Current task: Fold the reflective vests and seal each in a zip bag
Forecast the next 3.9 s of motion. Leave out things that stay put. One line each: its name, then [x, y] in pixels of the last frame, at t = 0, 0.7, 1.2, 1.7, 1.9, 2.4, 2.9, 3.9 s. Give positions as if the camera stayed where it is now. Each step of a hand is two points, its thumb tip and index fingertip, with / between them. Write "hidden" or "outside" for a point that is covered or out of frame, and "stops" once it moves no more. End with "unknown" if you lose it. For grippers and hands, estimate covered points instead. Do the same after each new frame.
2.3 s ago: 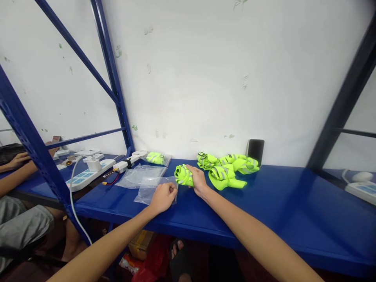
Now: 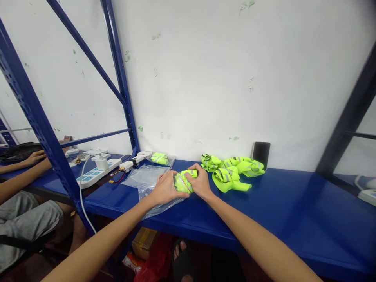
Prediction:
neon yellow reflective vest: [184, 181] [184, 183] [181, 184] [181, 190] [180, 189] [178, 186] [174, 193] [182, 186]
clear plastic zip bag: [161, 197] [158, 195] [159, 201] [158, 204] [158, 203] [159, 201] [151, 204] [159, 193]
left hand: [187, 195]/[179, 175] [186, 197]/[181, 175] [183, 200]/[183, 177] [183, 203]/[187, 174] [184, 202]/[183, 170] [180, 196]/[178, 187] [169, 207]/[175, 191] [188, 204]/[183, 180]
right hand: [187, 173]/[189, 172] [186, 174]/[189, 174] [182, 181]/[184, 178] [179, 189]/[178, 184] [180, 186]/[180, 182] [180, 187]/[181, 183] [174, 200]/[174, 196] [186, 174]/[187, 176]

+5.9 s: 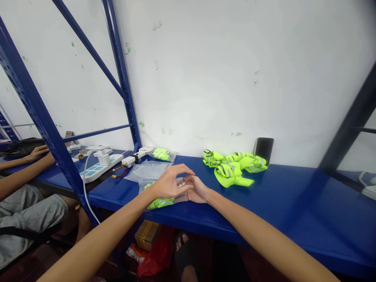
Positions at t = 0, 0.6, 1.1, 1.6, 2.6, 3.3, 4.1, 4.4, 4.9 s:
left hand: [192, 185]/[196, 177] [178, 173]/[174, 181] [174, 165]/[174, 171] [171, 172]/[176, 173] [166, 172]/[168, 172] [172, 173]/[174, 172] [175, 169]/[173, 172] [176, 168]/[174, 172] [178, 169]/[177, 173]

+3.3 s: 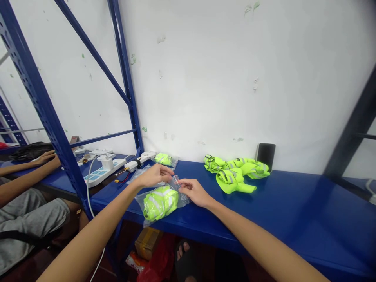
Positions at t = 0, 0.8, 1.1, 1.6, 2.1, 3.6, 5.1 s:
neon yellow reflective vest: [160, 203] [160, 201] [162, 201] [165, 201] [168, 202] [159, 199] [167, 188]
clear plastic zip bag: [162, 201] [162, 198] [163, 198] [166, 198] [169, 199] [160, 195] [167, 185]
left hand: [174, 178]/[175, 178] [177, 174]/[174, 178] [178, 174]/[175, 178] [180, 175]/[178, 179] [184, 178]/[181, 182] [173, 170]/[170, 173] [164, 158]/[167, 157]
right hand: [179, 189]/[175, 183] [180, 188]/[180, 188] [181, 188]/[181, 188] [182, 184]/[182, 186] [183, 181]/[183, 185] [181, 188]/[183, 190] [184, 171]/[184, 175]

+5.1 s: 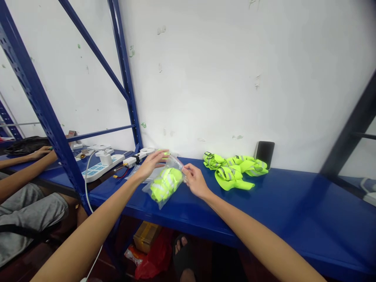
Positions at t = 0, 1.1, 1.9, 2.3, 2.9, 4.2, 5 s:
neon yellow reflective vest: [166, 184] [186, 157] stops
clear plastic zip bag: [166, 181] [190, 155] stops
neon yellow reflective vest: [216, 161] [213, 160] [199, 150] [187, 176] [187, 202] [188, 206] [190, 212]
left hand: [163, 154]/[166, 154] [169, 180]/[170, 177] [184, 164]/[186, 162] [174, 181]/[176, 161] [177, 170]/[186, 177] [184, 176]/[188, 175] [183, 181]/[183, 177]
right hand: [183, 167]/[183, 171] [207, 164]/[211, 153] [209, 147]/[205, 139] [196, 163]/[188, 160] [196, 185]/[192, 169] [197, 174]/[195, 178] [195, 183]/[192, 178]

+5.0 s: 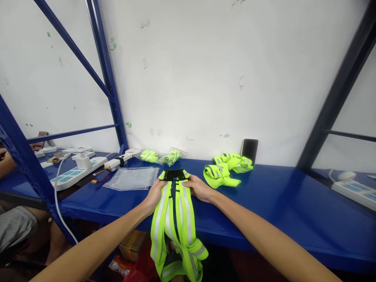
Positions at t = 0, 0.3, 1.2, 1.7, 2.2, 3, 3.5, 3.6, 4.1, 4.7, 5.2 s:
neon yellow reflective vest: [175, 215] [177, 213] [177, 213] [174, 218] [174, 211] [164, 194] [159, 192] [161, 187] [156, 178] [166, 180] [169, 188]
left hand: [169, 182]/[170, 178] [173, 179]/[173, 177] [175, 178]/[173, 169] [172, 186]/[175, 179] [175, 178]/[181, 177] [166, 169]/[162, 161] [160, 162]/[155, 152] [159, 162]/[154, 152] [156, 162]/[154, 155] [163, 163]/[166, 159] [168, 165]/[171, 163]
right hand: [181, 184]/[179, 178] [184, 177]/[183, 168] [185, 178]/[186, 165] [182, 180]/[183, 178] [184, 181]/[184, 169] [186, 173]/[180, 172] [182, 182]/[181, 177] [182, 179]/[185, 175] [192, 172]/[194, 166] [179, 177]/[182, 171] [171, 194]/[169, 178]

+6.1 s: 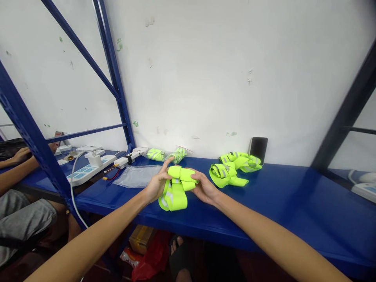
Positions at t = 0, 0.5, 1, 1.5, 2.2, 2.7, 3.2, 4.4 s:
neon yellow reflective vest: [177, 186] [182, 182] [184, 182] [181, 182] [181, 183] [189, 180] [192, 179] [185, 186]
clear plastic zip bag: [137, 176] [137, 176] [137, 176] [137, 176] [137, 176] [139, 177] [154, 179] [160, 184]
left hand: [175, 176]/[176, 160] [186, 183]/[184, 180] [185, 187]/[184, 183] [184, 188]/[182, 177] [174, 181]/[181, 175] [162, 183]/[162, 168] [171, 189]/[173, 175] [185, 202]/[185, 171]
right hand: [190, 176]/[185, 169] [190, 185]/[186, 168] [189, 188]/[188, 166] [190, 183]/[184, 171] [182, 189]/[180, 178] [192, 171]/[191, 174] [195, 170]/[194, 174] [187, 186]/[188, 172]

